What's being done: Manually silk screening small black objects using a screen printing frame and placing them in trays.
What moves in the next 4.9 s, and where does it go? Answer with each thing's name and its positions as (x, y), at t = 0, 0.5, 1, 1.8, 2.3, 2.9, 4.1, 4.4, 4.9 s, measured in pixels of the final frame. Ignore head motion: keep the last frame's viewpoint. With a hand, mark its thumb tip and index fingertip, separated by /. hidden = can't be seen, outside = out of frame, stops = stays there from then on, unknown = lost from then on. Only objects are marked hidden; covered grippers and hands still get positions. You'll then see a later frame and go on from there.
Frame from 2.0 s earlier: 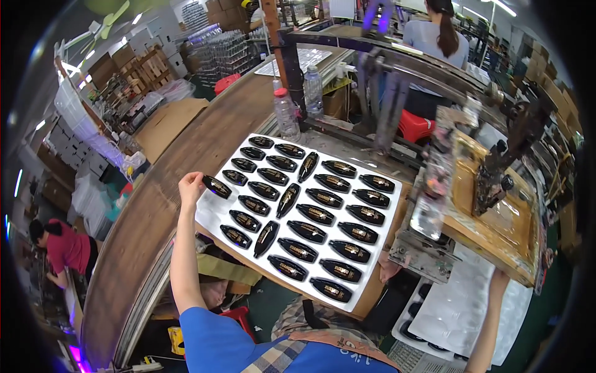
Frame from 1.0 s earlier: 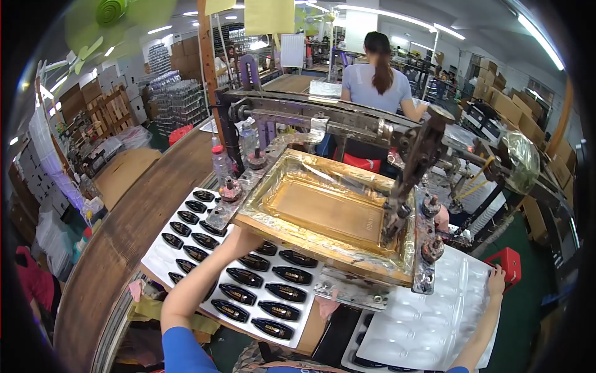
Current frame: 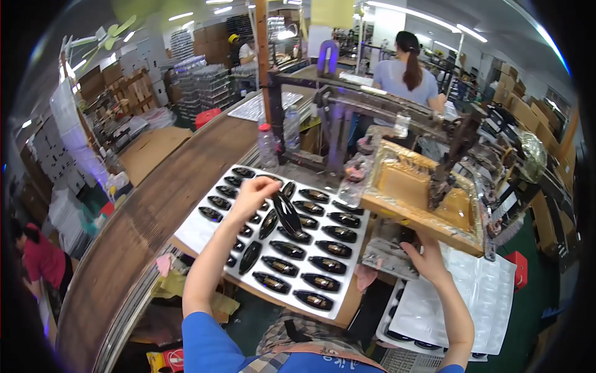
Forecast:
white tray of printed bottles: (275, 235) (275, 235) (275, 235) (275, 235) (275, 235) (275, 235) (261, 228) (232, 222) (177, 223)
small black bottle: (210, 214) (210, 214) (210, 214) (210, 214) (210, 214) (210, 214) (209, 212) (186, 211) (139, 235)
small black bottle: (286, 213) (199, 222) (201, 225) (201, 225) (201, 225) (201, 225) (199, 223) (177, 222) (134, 244)
small black bottle: hidden hidden hidden hidden (277, 207) (192, 234) (192, 236) (169, 233) (129, 254)
left hand: (279, 185)/(279, 190) (189, 204)/(187, 215) (194, 204)/(190, 211) (398, 190)/(401, 183) (261, 188)/(265, 181) (177, 224)/(179, 219) (178, 234)/(187, 234) (158, 234)/(165, 233) (122, 263)/(127, 260)
right hand: (405, 251)/(413, 227) (464, 283)/(475, 265) (464, 302)/(475, 285) (429, 346)/(427, 339) (355, 342)/(350, 338) (327, 342)/(323, 341) (338, 313)/(339, 305) (313, 302)/(312, 294) (254, 260)/(251, 255)

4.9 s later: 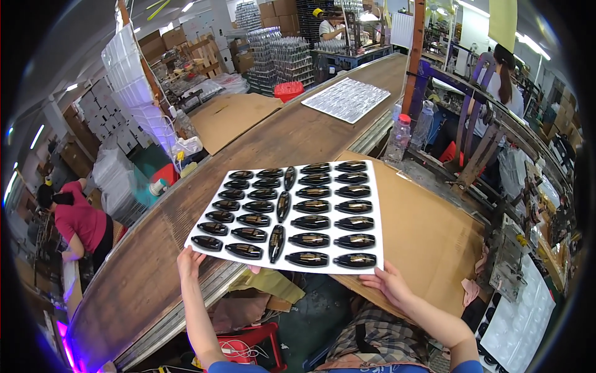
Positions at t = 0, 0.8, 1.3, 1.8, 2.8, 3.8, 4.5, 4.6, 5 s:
white tray of printed bottles: (289, 213) (222, 213) (236, 189) (239, 183) (257, 247) stops
white molded plastic tray: (520, 317) (520, 317) (520, 317) (520, 317) (520, 317) (522, 353) (530, 310) (503, 260) (325, 242)
small black bottle: hidden hidden hidden hidden hidden (496, 350) (487, 347) (486, 347) (481, 345)
left hand: (189, 246)/(194, 242) (162, 277)/(166, 273) (195, 257)/(197, 253) (207, 256)/(212, 255) (386, 252)/(378, 271) (502, 336)/(494, 334) (481, 320)/(488, 312) (433, 295)/(436, 285) (271, 281)/(266, 266)
right hand: (378, 267)/(371, 260) (299, 211)/(293, 209) (318, 209)/(314, 207) (367, 284)/(356, 285) (472, 355)/(457, 354) outside (520, 279)/(520, 272) (508, 314)/(511, 304) (472, 352)/(481, 340)

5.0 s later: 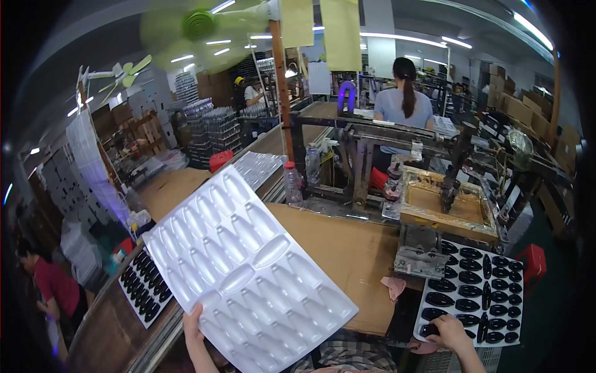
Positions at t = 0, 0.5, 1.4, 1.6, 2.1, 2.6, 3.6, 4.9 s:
white molded plastic tray: (244, 275) (277, 261) (308, 263) (304, 266) (307, 262) stops
small black bottle: (430, 329) hidden hidden hidden hidden hidden (371, 238) (373, 238)
small black bottle: (434, 314) (434, 314) (434, 314) (434, 314) (431, 314) (480, 274) hidden (378, 217)
left hand: (203, 306)/(200, 298) (243, 293)/(241, 287) (334, 298)/(331, 285) (348, 308)/(345, 285) (353, 296)/(346, 276) (391, 231)/(392, 221) (360, 227)/(356, 237) (367, 207)/(368, 208)
right hand: (428, 338)/(434, 325) (461, 271)/(471, 251) (433, 260)/(437, 244) (454, 276)/(458, 261) (434, 325)/(441, 311) (472, 287)/(482, 263) (458, 260)/(461, 249) (423, 252)/(430, 239)

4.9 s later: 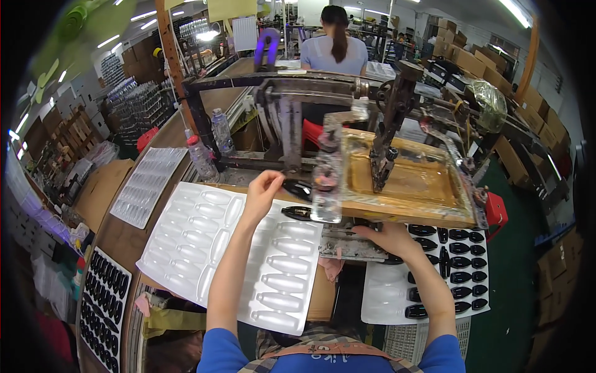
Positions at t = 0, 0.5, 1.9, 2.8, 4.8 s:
small black bottle: (298, 189) (297, 228) stops
small black bottle: hidden (383, 256) hidden hidden (286, 264)
left hand: (283, 179)/(285, 179) (279, 217)/(274, 223) (275, 231)/(272, 237) (284, 181)/(287, 177) (265, 271)/(262, 276)
right hand: (360, 231)/(368, 210) (385, 263)/(395, 252) (394, 245)/(395, 230) (360, 230)/(368, 208) (400, 215)/(397, 207)

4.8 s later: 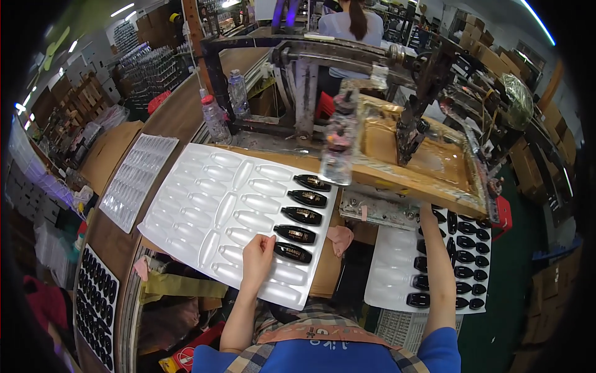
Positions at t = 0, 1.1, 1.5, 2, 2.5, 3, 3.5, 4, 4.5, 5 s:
small black bottle: hidden (289, 248) (286, 273) stops
small black bottle: hidden hidden hidden hidden (287, 163) (283, 166) (276, 170) stops
small black bottle: (418, 300) (418, 300) (418, 300) (437, 219) hidden hidden hidden (270, 172) (268, 185) (268, 185)
small black bottle: hidden hidden (427, 264) (427, 264) (427, 264) (427, 264) (427, 264) (427, 264) (439, 258) hidden
left hand: (274, 240)/(270, 245) (260, 232)/(262, 233) (265, 262)/(261, 263) (355, 161)/(352, 154) (271, 146)/(271, 147) (261, 161)/(259, 156) (338, 133)/(337, 128) (250, 160)/(251, 162) (259, 167)/(254, 163) (322, 143)/(324, 138)
right hand: (415, 201)/(413, 192) (413, 212)/(419, 202) (421, 309)/(428, 293) (428, 232)/(437, 206) (412, 211)/(416, 195) (427, 286)/(438, 274) (415, 212)/(424, 191) (415, 208)/(418, 194) (433, 266)/(444, 254) (404, 209)/(413, 188)

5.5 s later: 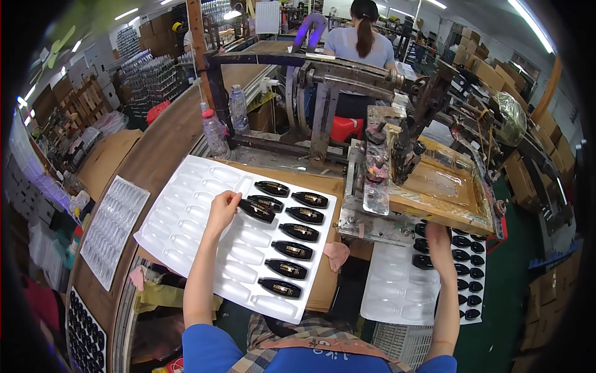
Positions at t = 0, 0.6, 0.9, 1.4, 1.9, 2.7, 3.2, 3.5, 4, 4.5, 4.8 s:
small black bottle: (423, 262) (443, 244) hidden hidden hidden (270, 210) (246, 253) stops
small black bottle: (422, 245) (422, 245) (422, 245) (422, 245) (432, 245) hidden hidden hidden (325, 205) (238, 270) (241, 271)
left hand: (241, 194)/(241, 199) (311, 183)/(311, 172) (326, 165)/(329, 155) (234, 206)/(235, 210) (253, 204)/(250, 195) (255, 188)/(257, 184) (227, 238)/(223, 237) (309, 193)/(310, 186) (304, 173)/(306, 172) (217, 255)/(216, 257) (228, 242)/(224, 239)
right hand: (423, 235)/(430, 222) (435, 253)/(447, 240) (407, 228)/(416, 203) (425, 223)/(425, 218) (430, 254)/(439, 240) (385, 229)/(392, 213) (429, 239)/(435, 226) (430, 241)/(438, 224) (374, 226)/(384, 203) (425, 223)/(427, 216) (432, 222)/(435, 214)

